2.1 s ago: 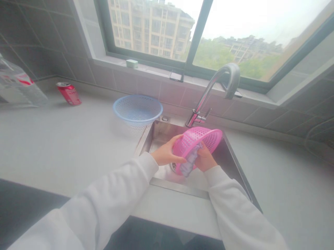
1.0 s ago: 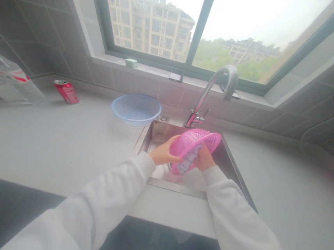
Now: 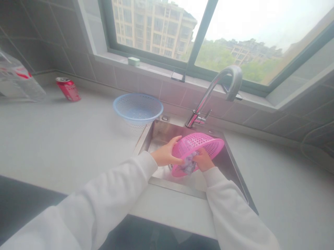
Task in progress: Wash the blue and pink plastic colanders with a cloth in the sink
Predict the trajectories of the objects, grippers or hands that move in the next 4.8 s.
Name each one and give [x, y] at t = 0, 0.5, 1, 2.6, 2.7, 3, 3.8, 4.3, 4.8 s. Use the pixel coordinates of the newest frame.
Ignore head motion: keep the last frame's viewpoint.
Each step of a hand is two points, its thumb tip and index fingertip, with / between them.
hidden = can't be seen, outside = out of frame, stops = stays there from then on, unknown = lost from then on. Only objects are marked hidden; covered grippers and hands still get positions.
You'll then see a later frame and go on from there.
pink plastic colander: [197, 151] [195, 152] [195, 152] [194, 153] [194, 153] [194, 153] [190, 157] [191, 152] [191, 154]
left hand: [185, 164]/[181, 136] [184, 164]/[182, 138] [184, 164]/[183, 139] [184, 165]/[183, 141] [185, 164]/[183, 140] stops

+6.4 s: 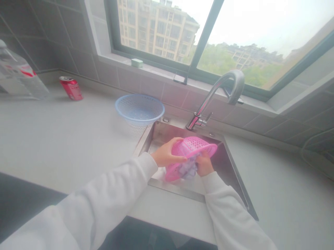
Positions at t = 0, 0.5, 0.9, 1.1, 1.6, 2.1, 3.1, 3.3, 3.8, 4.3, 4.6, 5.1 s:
grey and white striped cloth: hidden [185, 173] [189, 166] [184, 172] [185, 172] [185, 170] [188, 172] [194, 165] stops
left hand: [187, 160]/[184, 140] [186, 160]/[183, 140] [186, 158]/[182, 140] [186, 155]/[181, 140] [187, 160]/[183, 140] [186, 160]/[182, 141] [184, 168]/[186, 139] [184, 168]/[187, 139] [187, 167]/[184, 138] stops

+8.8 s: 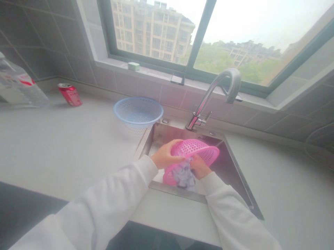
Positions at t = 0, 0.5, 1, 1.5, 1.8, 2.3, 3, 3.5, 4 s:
pink plastic colander: [191, 158] [196, 152] [194, 155] [196, 155] [196, 157] [195, 158] [196, 157] [193, 159] [193, 159]
grey and white striped cloth: [184, 174] [187, 171] [187, 178] [185, 174] [194, 161] [190, 163] [185, 173] [184, 179] [183, 180]
left hand: [186, 159]/[183, 141] [186, 168]/[184, 137] [188, 169]/[185, 139] [187, 167]/[185, 139] [188, 168]/[187, 139] [187, 166]/[185, 139] [184, 165]/[185, 140] stops
right hand: [184, 161]/[183, 156] [186, 160]/[182, 151] [182, 166]/[178, 158] [186, 162]/[182, 154] [194, 152]/[192, 145] [190, 157]/[187, 146] [187, 163]/[183, 156] [185, 169]/[178, 163] [183, 170]/[177, 164]

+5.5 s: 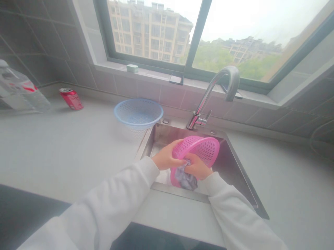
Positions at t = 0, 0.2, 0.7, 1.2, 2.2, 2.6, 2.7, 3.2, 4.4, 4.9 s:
pink plastic colander: [195, 158] [195, 159] [196, 159] [197, 159] [194, 158] [196, 157] [194, 157] [196, 149] [199, 156] [199, 155]
grey and white striped cloth: [186, 176] [197, 158] [197, 158] [197, 158] [189, 171] [186, 175] [190, 168] [188, 174] hidden [196, 173]
left hand: [187, 163]/[186, 140] [188, 164]/[188, 140] [189, 164]/[188, 140] [189, 164]/[187, 140] [187, 163]/[186, 140] [188, 164]/[186, 139] [188, 162]/[182, 135] [190, 169]/[185, 137] stops
right hand: [187, 166]/[182, 159] [199, 152]/[200, 146] [198, 152]/[197, 145] [196, 153]/[196, 146] [189, 163]/[185, 155] [188, 164]/[184, 156] [192, 159]/[190, 153] [186, 161]/[184, 149] unknown

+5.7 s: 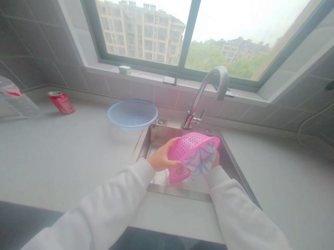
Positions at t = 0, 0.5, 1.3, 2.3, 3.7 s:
grey and white striped cloth: [190, 165] [189, 161] [180, 174] [183, 170] [181, 173]

